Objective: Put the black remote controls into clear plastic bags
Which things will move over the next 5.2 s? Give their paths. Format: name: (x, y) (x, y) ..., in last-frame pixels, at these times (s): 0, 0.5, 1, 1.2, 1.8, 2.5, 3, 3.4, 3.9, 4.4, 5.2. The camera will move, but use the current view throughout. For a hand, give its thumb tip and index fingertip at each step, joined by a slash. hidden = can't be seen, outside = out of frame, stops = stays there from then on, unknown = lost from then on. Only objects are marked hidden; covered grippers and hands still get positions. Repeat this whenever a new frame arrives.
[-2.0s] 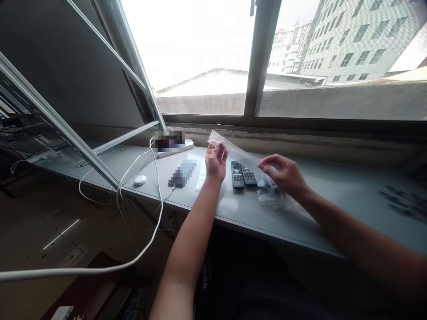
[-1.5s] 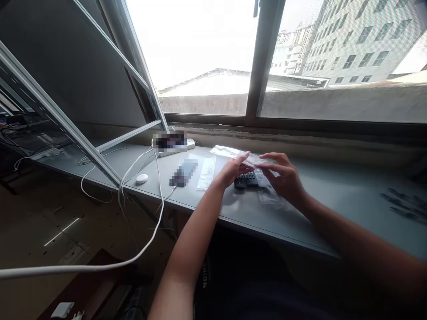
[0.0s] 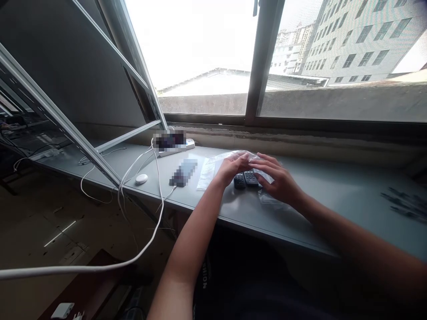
clear plastic bag: (236, 156) (237, 156) (243, 158) (243, 157) (245, 160) (239, 160) (236, 162) (238, 158) (238, 159) (233, 154) (234, 154)
left hand: (249, 154)/(250, 155) (249, 154)/(249, 155) (241, 152)/(242, 153) (241, 153)/(242, 154) (245, 155)/(246, 157) (230, 150)/(239, 150) (207, 150)/(219, 145) (237, 150)/(244, 148) (235, 150)/(241, 150) (221, 146)/(226, 143) (221, 147)/(226, 143)
right hand: (256, 176)/(247, 166) (256, 175)/(249, 161) (257, 174)/(250, 163) (253, 179)/(245, 165) (253, 180)/(246, 169) (252, 182)/(244, 170) (253, 184)/(243, 175) (254, 180)/(247, 169) (255, 181)/(244, 170) (254, 180)/(247, 167) (250, 190)/(244, 176)

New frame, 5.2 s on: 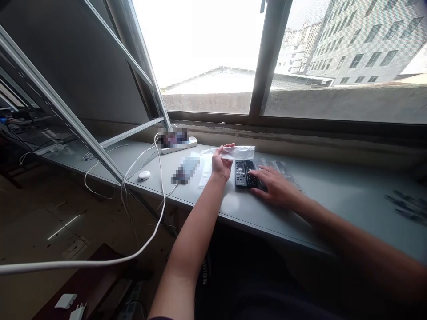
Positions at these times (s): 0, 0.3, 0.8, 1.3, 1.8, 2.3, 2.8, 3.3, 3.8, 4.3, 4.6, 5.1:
black remote control: (251, 172) (251, 173) (254, 170) (266, 161) (267, 158) (270, 161) (273, 162) (273, 164) (270, 166) (271, 168) (271, 167) (277, 161)
right hand: (252, 189)/(246, 175) (249, 192)/(244, 178) (253, 179)/(249, 168) (268, 163)/(264, 157) (272, 159)/(272, 156) (266, 168)/(270, 154) (276, 155)/(265, 161) (276, 156)/(263, 159) (269, 162)/(265, 161) (263, 170)/(265, 164) (262, 170)/(265, 164) (277, 156)/(268, 158)

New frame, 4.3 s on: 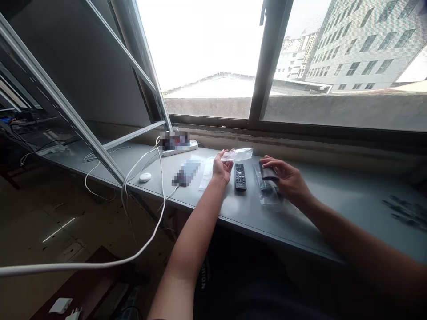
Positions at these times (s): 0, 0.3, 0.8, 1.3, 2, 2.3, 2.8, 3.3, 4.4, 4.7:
clear plastic bag: (236, 155) (236, 155) (236, 155) (236, 156) (238, 157) (238, 156) (238, 158) (222, 153) (232, 147) (237, 142)
black remote control: (269, 172) (268, 171) (275, 164) (274, 163) (273, 166) (281, 162) (280, 160) (265, 165) (250, 162) (254, 158)
left hand: (224, 150)/(226, 149) (225, 151)/(227, 150) (226, 151)/(227, 149) (227, 151)/(228, 150) (229, 151)/(229, 150) (229, 151)/(228, 150) (230, 151)/(228, 149) (215, 146)/(212, 142) (248, 153)/(244, 155) (248, 151)/(245, 160)
right hand: (262, 173)/(264, 167) (261, 174)/(264, 168) (276, 160)/(267, 161) (276, 160)/(269, 159) (272, 165)/(269, 161) (266, 169)/(271, 162) (265, 168)/(269, 161) (266, 165)/(262, 161) (258, 173)/(259, 175) (261, 167)/(262, 170)

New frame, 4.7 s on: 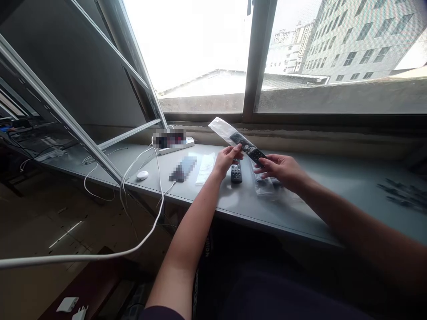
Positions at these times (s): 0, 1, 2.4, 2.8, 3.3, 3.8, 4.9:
clear plastic bag: (231, 135) (237, 143) (237, 149) (237, 149) (241, 152) stops
black remote control: (249, 149) (247, 148) (244, 151) (242, 150) (240, 151) stops
left hand: (242, 144)/(240, 153) (240, 142)/(236, 152) (233, 141)/(232, 146) (231, 142)/(231, 145) (244, 146)/(245, 147) (249, 153)/(251, 147) (245, 148)/(250, 148)
right hand: (256, 158)/(257, 162) (259, 155)/(262, 156) (258, 153)/(262, 154) (258, 156)/(260, 156) (257, 159)/(257, 157) (256, 158)/(256, 163) (254, 160)/(260, 167)

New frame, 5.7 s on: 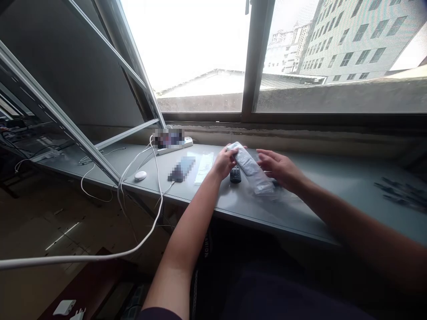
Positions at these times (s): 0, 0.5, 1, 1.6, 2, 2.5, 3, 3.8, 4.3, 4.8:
clear plastic bag: (249, 167) (253, 172) (254, 182) stops
black remote control: (247, 164) (253, 168) (252, 176) stops
clear plastic bag: (204, 169) (204, 169) (204, 169) (204, 169) (201, 172) (239, 142) (237, 137) (234, 154) (239, 153) (246, 154)
left hand: (239, 148)/(237, 142) (241, 147)/(236, 141) (232, 149)/(231, 149) (226, 158)/(223, 155) (223, 162)/(218, 156) (239, 151)/(223, 137) (233, 146)/(230, 133) (243, 150)/(247, 150) (241, 149)/(241, 148) (242, 150)/(240, 145)
right hand: (258, 155)/(255, 151) (250, 167)/(245, 164) (248, 176)/(244, 171) (247, 175)/(245, 174) (248, 172)/(246, 174) (248, 174)/(242, 164) (246, 183)/(239, 179) (257, 162)/(251, 163) (255, 165)/(248, 159) (254, 166)/(251, 151)

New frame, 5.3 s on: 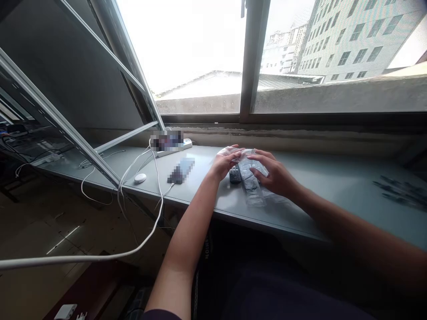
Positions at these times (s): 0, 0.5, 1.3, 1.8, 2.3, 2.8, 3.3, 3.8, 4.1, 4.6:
clear plastic bag: (242, 154) (240, 154) (240, 154) (242, 155) (239, 157) (234, 155) (232, 157) (234, 154) (229, 152) (225, 149)
left hand: (242, 152)/(239, 146) (242, 152)/(240, 147) (246, 153)/(245, 149) (239, 147)/(244, 150) (230, 145)/(238, 145) (213, 145)/(218, 142) (200, 149)/(212, 142) (230, 143)/(237, 144) (225, 146)/(233, 143) (211, 147)/(216, 143)
right hand: (251, 170)/(245, 159) (251, 171)/(243, 160) (250, 172)/(243, 165) (250, 173)/(242, 165) (248, 176)/(240, 167) (248, 176)/(240, 162) (248, 175)/(239, 169) (247, 176)/(239, 161) (248, 175)/(241, 159) (241, 193)/(235, 184)

